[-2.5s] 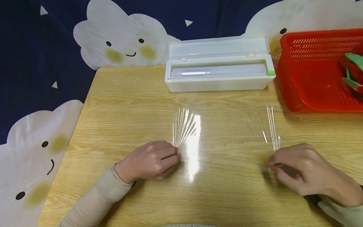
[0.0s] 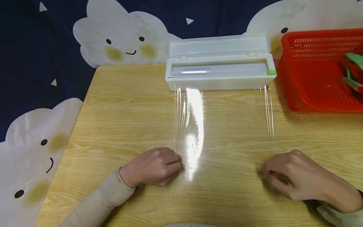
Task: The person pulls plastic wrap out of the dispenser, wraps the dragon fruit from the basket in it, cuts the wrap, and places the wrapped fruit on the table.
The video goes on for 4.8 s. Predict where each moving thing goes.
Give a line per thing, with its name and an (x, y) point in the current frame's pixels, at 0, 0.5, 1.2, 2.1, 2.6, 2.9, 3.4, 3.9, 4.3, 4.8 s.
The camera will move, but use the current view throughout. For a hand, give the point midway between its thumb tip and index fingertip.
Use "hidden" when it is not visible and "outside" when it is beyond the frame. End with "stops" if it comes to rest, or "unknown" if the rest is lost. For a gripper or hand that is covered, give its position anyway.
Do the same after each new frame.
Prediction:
right hand: (269, 177) (270, 179) (269, 182) (268, 184) (269, 185) (269, 185) (268, 184) (262, 180) (263, 178) (260, 173)

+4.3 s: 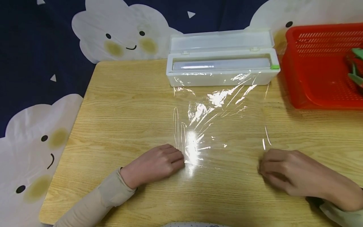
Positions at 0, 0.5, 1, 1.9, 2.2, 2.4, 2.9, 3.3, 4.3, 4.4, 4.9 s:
left hand: (180, 161) (179, 158) (180, 159) (186, 163) (187, 161) (189, 147) (193, 134) (195, 131) (194, 136) stops
right hand: (264, 176) (262, 171) (261, 177) (259, 170) (262, 163) (262, 157) (265, 144) (264, 136) (271, 128) (272, 128) (281, 123)

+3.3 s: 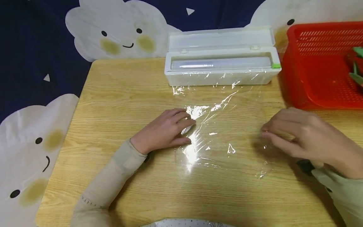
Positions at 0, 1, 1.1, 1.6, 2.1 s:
right hand: (266, 138) (273, 130) (274, 130) (283, 125) (288, 121)

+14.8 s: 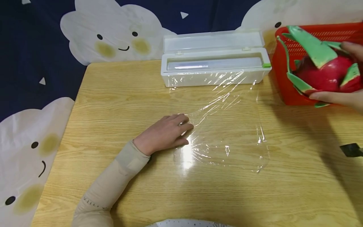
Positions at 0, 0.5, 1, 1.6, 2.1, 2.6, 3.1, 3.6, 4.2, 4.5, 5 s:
red dragon fruit with green leaves: hidden (319, 76) (306, 79) (293, 88) (279, 94) (269, 99) (261, 104) (254, 110) (245, 117) (239, 121) (234, 123)

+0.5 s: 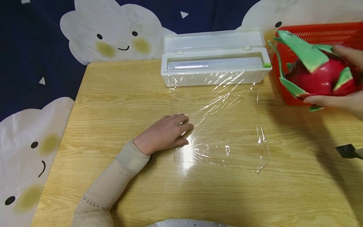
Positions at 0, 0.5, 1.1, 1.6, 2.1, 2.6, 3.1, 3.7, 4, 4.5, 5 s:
red dragon fruit with green leaves: (319, 76) (307, 79) (293, 88) (280, 94) (270, 99) (261, 104) (254, 110) (245, 117) (239, 121) (235, 123) (231, 122)
right hand: (319, 74) (313, 80) (295, 89) (282, 96) (272, 103) (265, 107) (258, 112) (248, 120) (241, 124) (235, 126) (230, 128)

